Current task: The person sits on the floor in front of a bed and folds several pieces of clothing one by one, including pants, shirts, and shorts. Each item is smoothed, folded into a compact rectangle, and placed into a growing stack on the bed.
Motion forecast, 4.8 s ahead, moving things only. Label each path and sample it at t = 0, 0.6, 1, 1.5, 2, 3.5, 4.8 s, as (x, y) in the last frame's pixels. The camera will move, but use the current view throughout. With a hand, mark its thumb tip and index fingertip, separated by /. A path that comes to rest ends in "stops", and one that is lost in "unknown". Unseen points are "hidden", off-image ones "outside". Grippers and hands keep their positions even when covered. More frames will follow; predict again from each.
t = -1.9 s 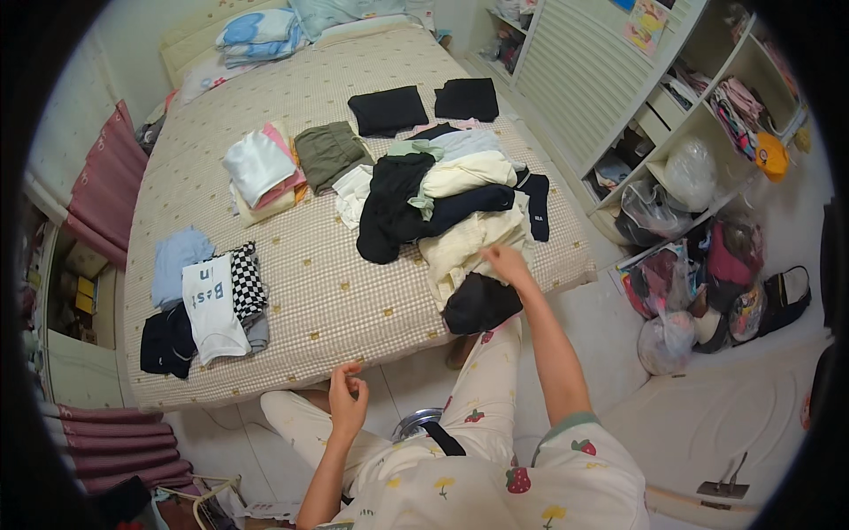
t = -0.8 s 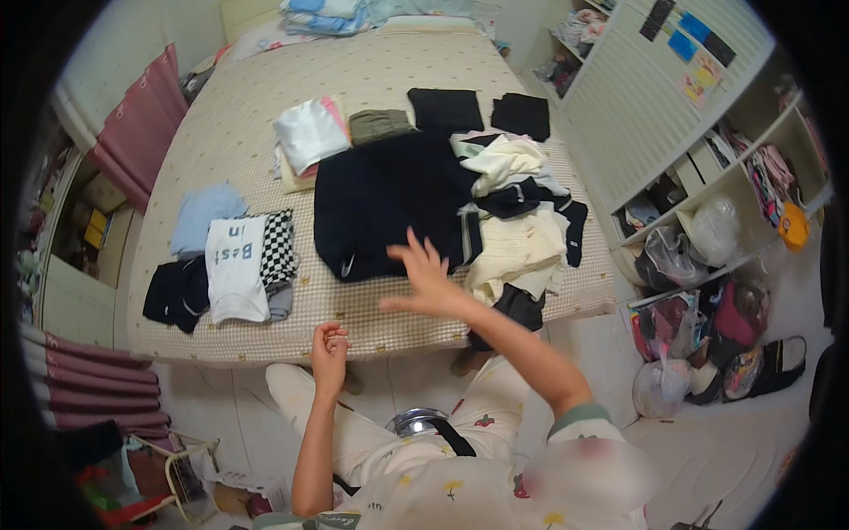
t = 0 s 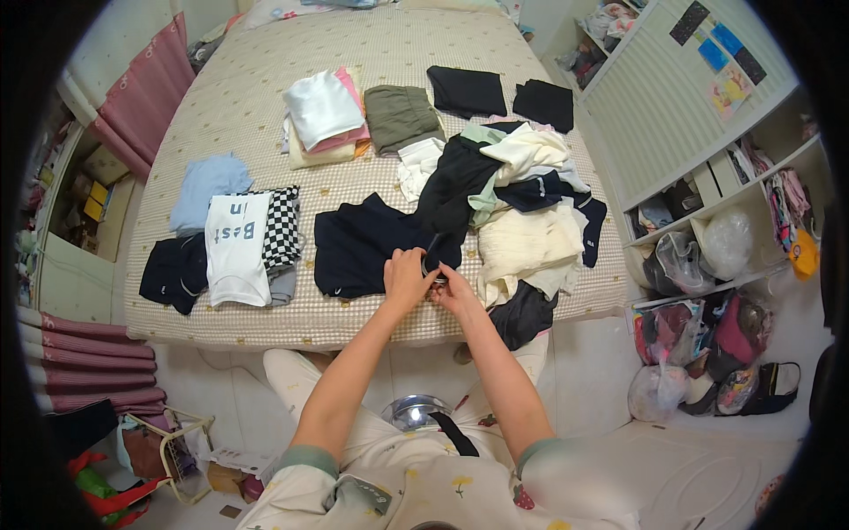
navy polo shirt with striped collar: (378, 246) (420, 291) (395, 294) (390, 294) (396, 324) (430, 394) (419, 389)
left hand: (435, 271)/(422, 256) (325, 216)/(337, 218) (345, 263)/(338, 253) (360, 250)/(357, 246) (387, 312)/(387, 305) (387, 352)/(387, 350) (376, 344)/(370, 329)
right hand: (441, 259)/(436, 265) (471, 191)/(462, 200) (426, 257)/(430, 249) (393, 244)/(406, 243) (390, 294)/(387, 278) (407, 342)/(410, 327) (395, 339)/(397, 320)

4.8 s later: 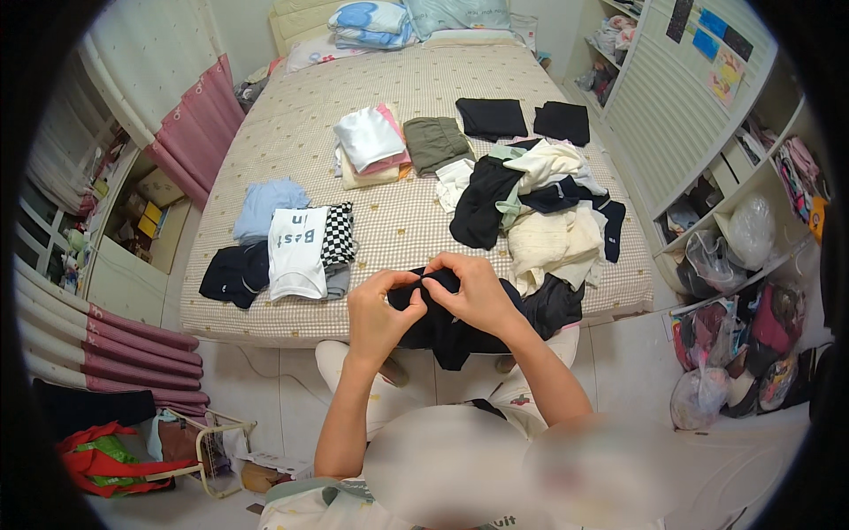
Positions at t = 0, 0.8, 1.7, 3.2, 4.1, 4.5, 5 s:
navy polo shirt with striped collar: (448, 326) (449, 326) (438, 327) (460, 303) (432, 314) (458, 289) (469, 297)
left hand: (416, 293)/(411, 280) (420, 299)/(419, 294) (418, 299)/(417, 295) (439, 297)/(418, 271) (387, 269)/(406, 284) (419, 294)/(399, 276) (427, 309)/(414, 299)
right hand: (431, 286)/(433, 273) (432, 300)/(432, 284) (431, 304)/(443, 273) (456, 242)/(453, 249) (500, 267)/(482, 258) (520, 251)/(499, 242) (521, 255)/(500, 249)

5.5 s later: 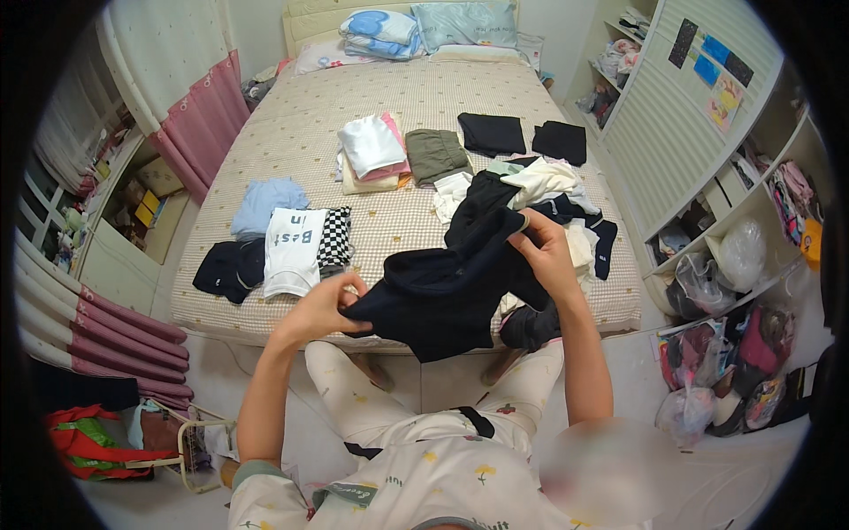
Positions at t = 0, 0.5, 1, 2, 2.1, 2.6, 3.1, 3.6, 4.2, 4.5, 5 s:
navy polo shirt with striped collar: (438, 291) (408, 272) (393, 241) (434, 281) (430, 277) (424, 267) (419, 262) (428, 269) (421, 267) (438, 264) (408, 219)
left hand: (369, 333)/(361, 305) (333, 216)/(339, 218) (272, 166)/(257, 151) (334, 246)/(322, 238) (341, 289)/(332, 284) (383, 249)/(383, 239) (338, 223)/(326, 214) (316, 235)/(311, 240) (322, 223)/(324, 230) (359, 209)/(358, 216) (255, 139)/(264, 130)
right hand: (506, 235)/(507, 228) (499, 211)/(501, 209) (536, 183)/(539, 170) (475, 220)/(479, 198) (488, 265)/(492, 246) (467, 286)/(470, 267) (498, 320)/(512, 302) (524, 299)/(532, 298) (389, 344)/(396, 324) (377, 294)/(400, 289) (575, 235)/(571, 219)

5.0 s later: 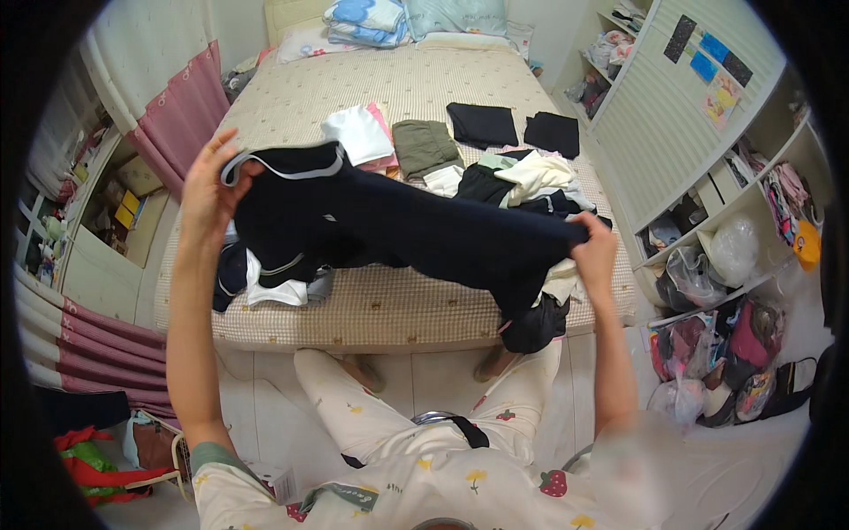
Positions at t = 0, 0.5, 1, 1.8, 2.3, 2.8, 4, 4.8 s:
navy polo shirt with striped collar: (405, 228) (370, 199) (389, 252) (398, 254) (386, 257) (380, 274) (384, 271) (387, 254)
left hand: (230, 140)/(240, 129) (200, 109)/(214, 104) (266, 331)/(270, 325) (296, 285)/(290, 277) (268, 265)/(266, 268) (270, 267)/(262, 261) (319, 221)/(305, 222) (328, 251)/(324, 233)
right hand: (578, 239)/(575, 222) (531, 116)/(534, 105) (533, 298)/(522, 292) (494, 277)/(504, 281) (495, 268)/(503, 270) (484, 286)/(497, 280) (473, 227)/(489, 223) (469, 255)/(475, 245)

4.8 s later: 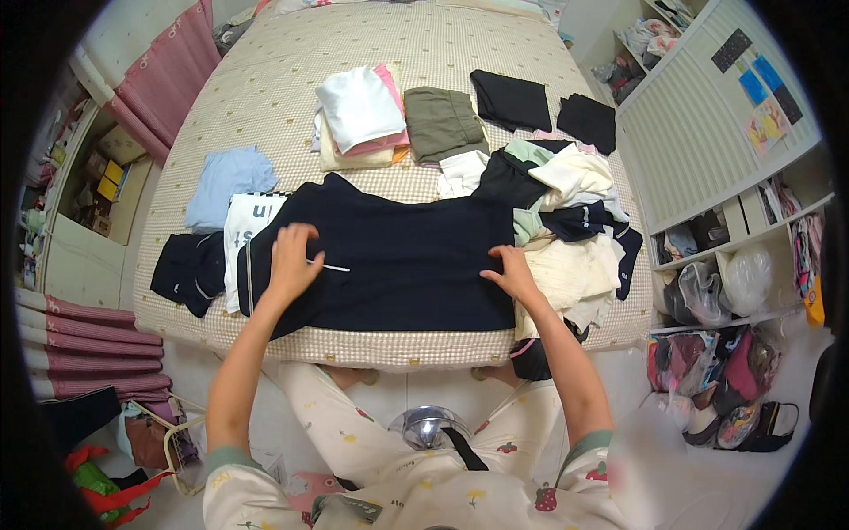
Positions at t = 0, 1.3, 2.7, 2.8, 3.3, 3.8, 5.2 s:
navy polo shirt with striped collar: (391, 262) (383, 273) (376, 303) (376, 302) (384, 303) (387, 302) (394, 300)
left hand: (319, 256)/(314, 235) (260, 296)/(257, 293) (272, 285)/(266, 280) (279, 305)/(274, 301) (267, 261)/(257, 263) (277, 262)/(259, 260) (284, 263)/(263, 256)
right hand: (487, 265)/(496, 254) (504, 306)/(514, 303) (510, 320)/(502, 316) (505, 330)/(499, 326) (506, 282)/(516, 272) (506, 269)/(514, 269) (515, 298)/(511, 294)

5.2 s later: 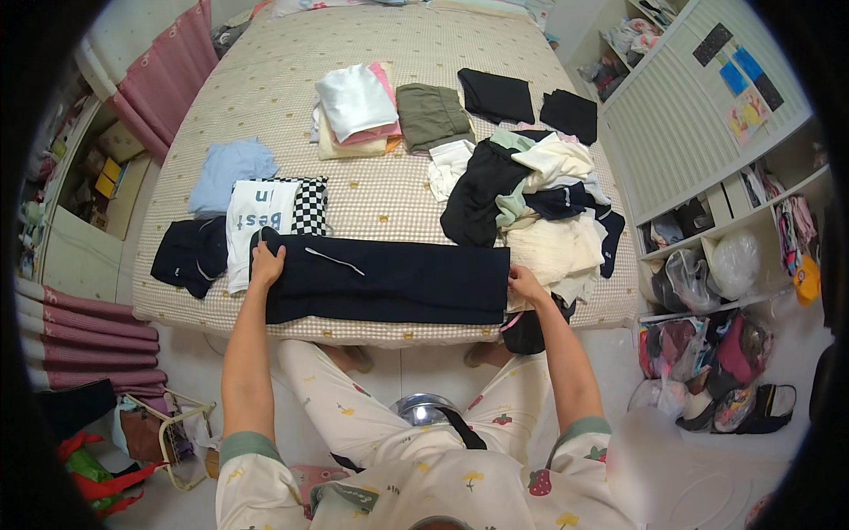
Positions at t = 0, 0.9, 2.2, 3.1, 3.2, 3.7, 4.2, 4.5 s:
navy polo shirt with striped collar: (387, 281) (380, 276) (315, 269) (315, 275) (317, 275) (398, 193) (415, 262) (417, 262)
left hand: (282, 247)/(262, 241) (400, 304)/(401, 279) (271, 302)/(288, 282) (263, 295)/(255, 297) (259, 297)/(258, 296) (285, 293)/(278, 282) (348, 307)/(345, 299) (381, 282)/(372, 279)
right hand: (503, 278)/(499, 275) (494, 285)/(507, 276) (336, 273)/(334, 265) (356, 270)/(361, 274) (359, 269)/(361, 272) (397, 178)/(393, 152) (413, 329)/(410, 315) (445, 291)/(456, 284)

